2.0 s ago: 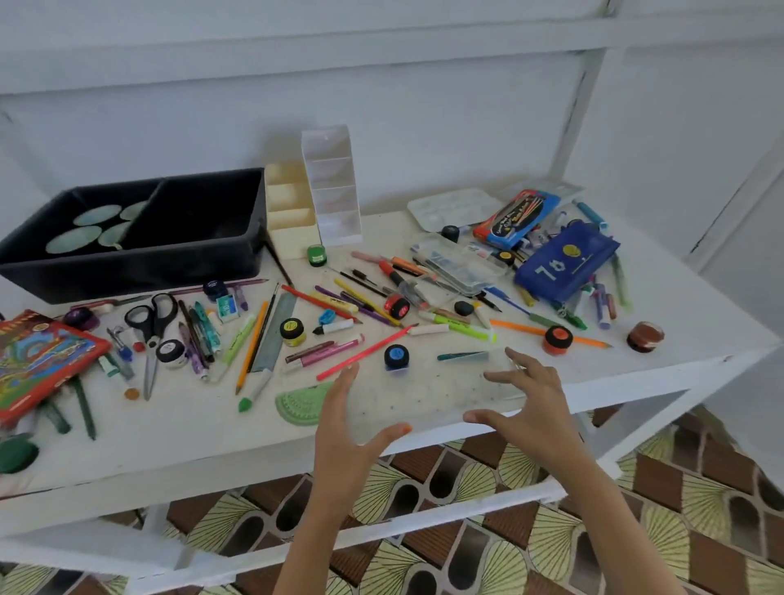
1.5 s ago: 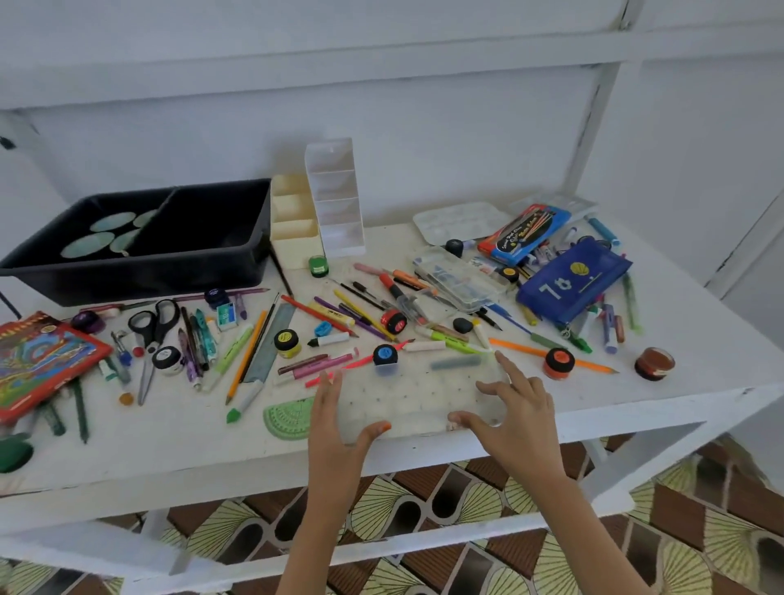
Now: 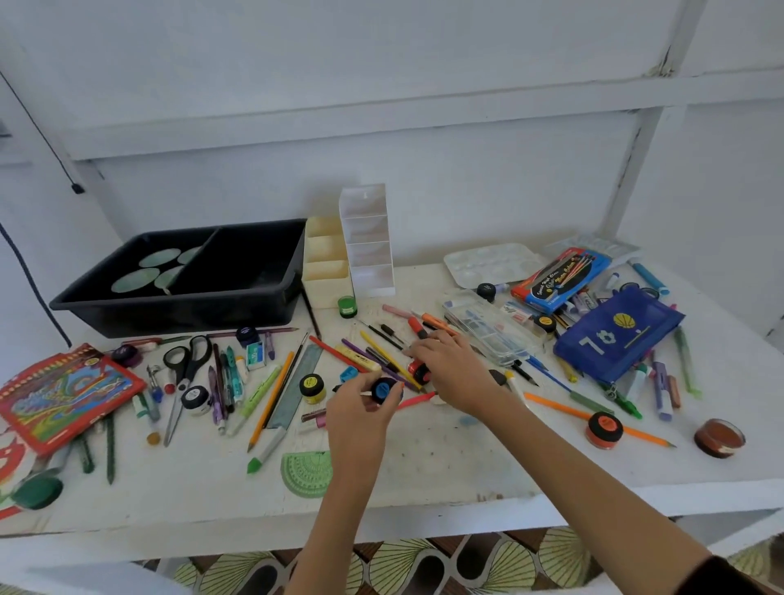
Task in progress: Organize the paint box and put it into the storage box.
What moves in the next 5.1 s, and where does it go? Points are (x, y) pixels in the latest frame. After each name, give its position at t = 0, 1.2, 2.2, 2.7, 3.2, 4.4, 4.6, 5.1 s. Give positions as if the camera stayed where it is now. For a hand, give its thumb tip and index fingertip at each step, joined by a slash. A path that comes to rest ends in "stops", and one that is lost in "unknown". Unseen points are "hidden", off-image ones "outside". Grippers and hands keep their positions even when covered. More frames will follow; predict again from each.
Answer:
light blue paint jar: (382, 390) (482, 433) (492, 428) stops
red paint jar: (420, 372) (523, 431) (519, 425) stops
orange paint jar: (604, 429) (604, 429) (604, 429) (604, 429) (645, 434) (485, 450) (487, 446) (494, 452)
brown paint jar: (719, 438) (719, 438) (719, 438) (719, 438) (719, 438) (553, 439) (545, 449) (532, 451)
left hand: (401, 382)/(386, 369) (497, 446)/(491, 411) (494, 445)/(490, 398) (608, 443)/(599, 408) (663, 455)/(644, 412) (508, 459)/(488, 428) (511, 458)/(490, 427) (511, 461)/(500, 432)
right hand: (431, 368)/(401, 342) (519, 447)/(515, 413) (518, 435)/(522, 399) (667, 451)/(664, 432) (720, 450)/(768, 426) (535, 443)/(552, 427) (525, 456)/(536, 429) (524, 457)/(506, 431)

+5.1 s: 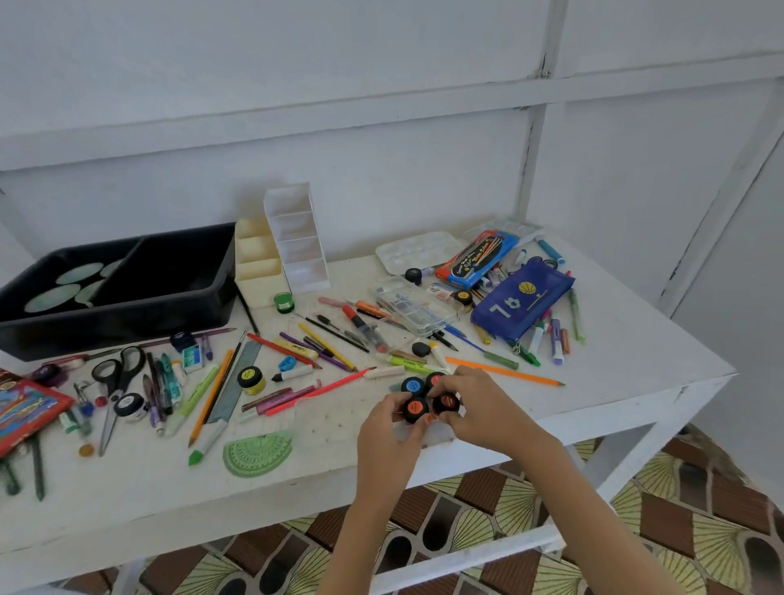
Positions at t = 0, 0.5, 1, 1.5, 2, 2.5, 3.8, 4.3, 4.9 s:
lemon yellow paint jar: (250, 379) (250, 379) (250, 379) (250, 379) (250, 379) (250, 377) (64, 432) (201, 380) (345, 386)
white paint jar: (130, 406) (130, 406) (130, 406) (130, 406) (130, 406) (130, 406) (130, 403) (259, 351) (391, 379)
left hand: (429, 413)/(419, 390) (425, 415)/(416, 393) (426, 409)/(416, 393) (425, 407)/(417, 395) (324, 388)/(329, 379) (260, 381)/(249, 356) (78, 417)/(50, 415) (217, 371)/(195, 362) (363, 383)/(351, 367)
right hand: (441, 409)/(426, 390) (445, 402)/(429, 385) (464, 392)/(455, 385) (461, 393)/(455, 384) (399, 375)/(381, 372) (280, 379)/(261, 382) (118, 409)/(124, 387) (243, 361)/(253, 340) (378, 393)/(382, 359)

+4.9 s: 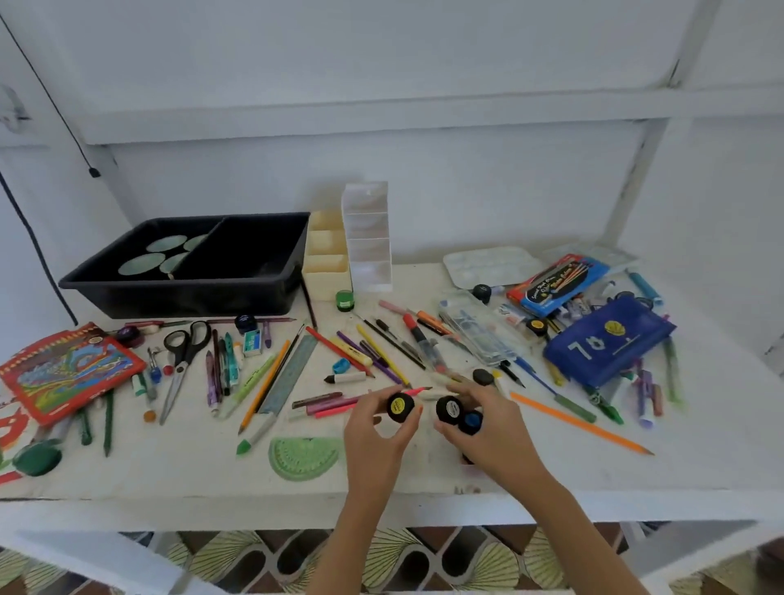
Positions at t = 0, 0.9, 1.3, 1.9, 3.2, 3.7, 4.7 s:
lemon yellow paint jar: (399, 406) (416, 422) (414, 422) (415, 422) hidden hidden hidden
white paint jar: (450, 409) (443, 421) (443, 422) (441, 422) hidden hidden hidden
dark green paint jar with teal label: (37, 459) (37, 459) (37, 459) (37, 459) (38, 455) (15, 386) (113, 362)
purple paint jar: (129, 335) (129, 335) (129, 335) (129, 335) (129, 335) (129, 335) (180, 331)
left hand: (420, 407)/(410, 389) (434, 433)/(422, 410) (417, 441)/(419, 412) (414, 431)/(417, 400) (53, 455)/(36, 426) (31, 376)/(7, 371) (134, 358)/(118, 348)
right hand: (434, 421)/(443, 385) (440, 422)/(437, 416) (437, 422)/(427, 391) (434, 419)/(425, 392) (112, 407)/(87, 414) (133, 336)/(125, 328) (163, 341)/(178, 322)

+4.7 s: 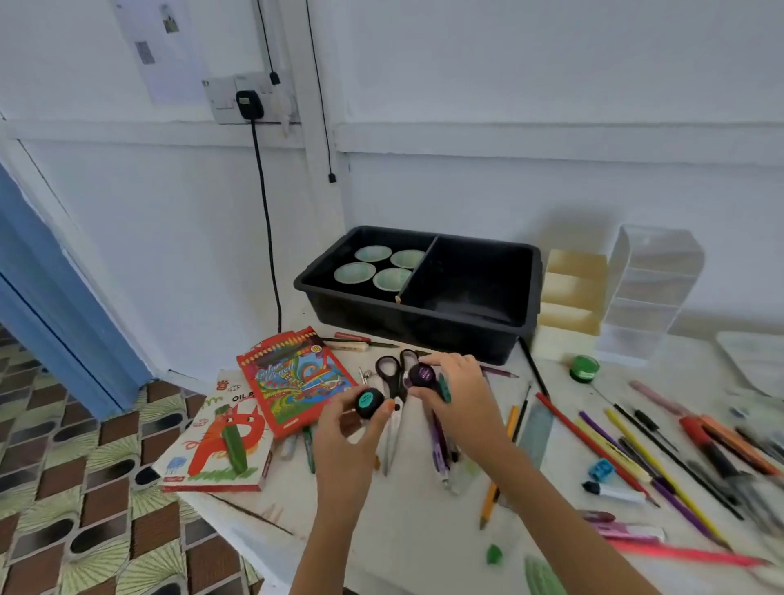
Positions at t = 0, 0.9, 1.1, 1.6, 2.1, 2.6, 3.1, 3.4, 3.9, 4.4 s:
dark green paint jar with teal label: (369, 402) outside outside outside outside outside outside stops
purple paint jar: (423, 375) outside outside outside outside outside stops
left hand: (390, 404)/(372, 385) outside outside outside outside outside outside outside (599, 490)/(613, 471) (465, 378)/(464, 357)
right hand: (407, 384)/(418, 362) outside outside outside outside outside outside outside (642, 524)/(614, 496) (501, 404)/(482, 391)

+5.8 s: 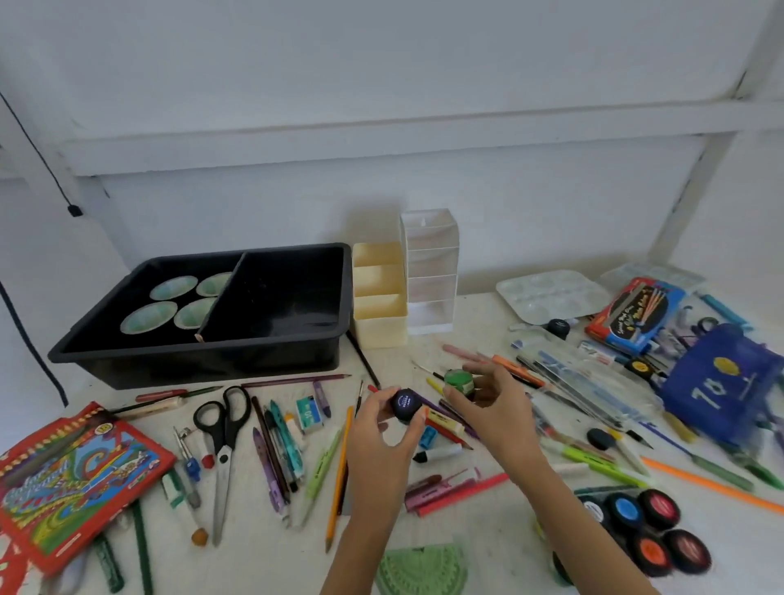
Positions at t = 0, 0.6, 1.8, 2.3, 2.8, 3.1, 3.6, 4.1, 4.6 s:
dark blue paint jar: (407, 405) (496, 530) (480, 513) hidden hidden hidden hidden (484, 521) (484, 521)
light green paint jar: (459, 383) (547, 510) (513, 514) stops
black paint jar: (557, 329) (557, 329) (557, 329) (557, 329) (557, 329) (557, 329) (558, 330) (583, 316) (514, 446)
ochre yellow paint jar: (639, 369) (639, 369) (639, 369) (639, 369) (639, 369) (635, 368) (632, 340) (642, 335) (579, 446)
left hand: (421, 411)/(407, 391) (547, 549)/(505, 504) (484, 514)/(472, 452) (547, 457)/(576, 411) (601, 349)/(620, 331) (590, 331)/(599, 316) (570, 328)/(559, 308) (600, 318)/(586, 306) (537, 453)/(515, 423)
right hand: (447, 388)/(463, 367) (524, 527)/(535, 484) (508, 520)/(493, 468) (602, 454)/(574, 437) (668, 372)/(645, 353) (632, 371)/(615, 351) (626, 347)/(622, 325) (631, 342)/(641, 323) (567, 465)/(573, 426)

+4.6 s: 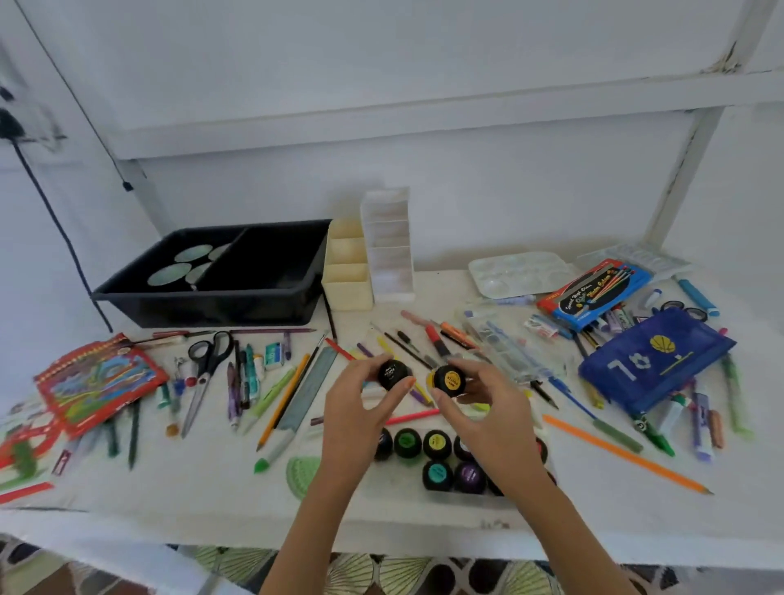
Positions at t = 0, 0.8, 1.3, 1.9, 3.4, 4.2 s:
black paint jar: (393, 374) (376, 464) (384, 466) hidden (375, 471) (375, 471)
ochre yellow paint jar: (448, 380) (409, 468) stops
clear plastic paint box lid: (505, 346) (505, 346) (505, 346) (505, 346) (504, 343) (454, 449)
left hand: (410, 381)/(399, 357) (387, 478)/(382, 439) (381, 489)/(389, 460) (377, 425)/(389, 407) (442, 299)/(440, 298) (411, 475)/(362, 406)
right hand: (433, 393)/(445, 363) (393, 484)/(404, 451) (390, 476)/(401, 467) (437, 448)/(435, 436) (541, 368)/(581, 328) (526, 469)/(539, 413)

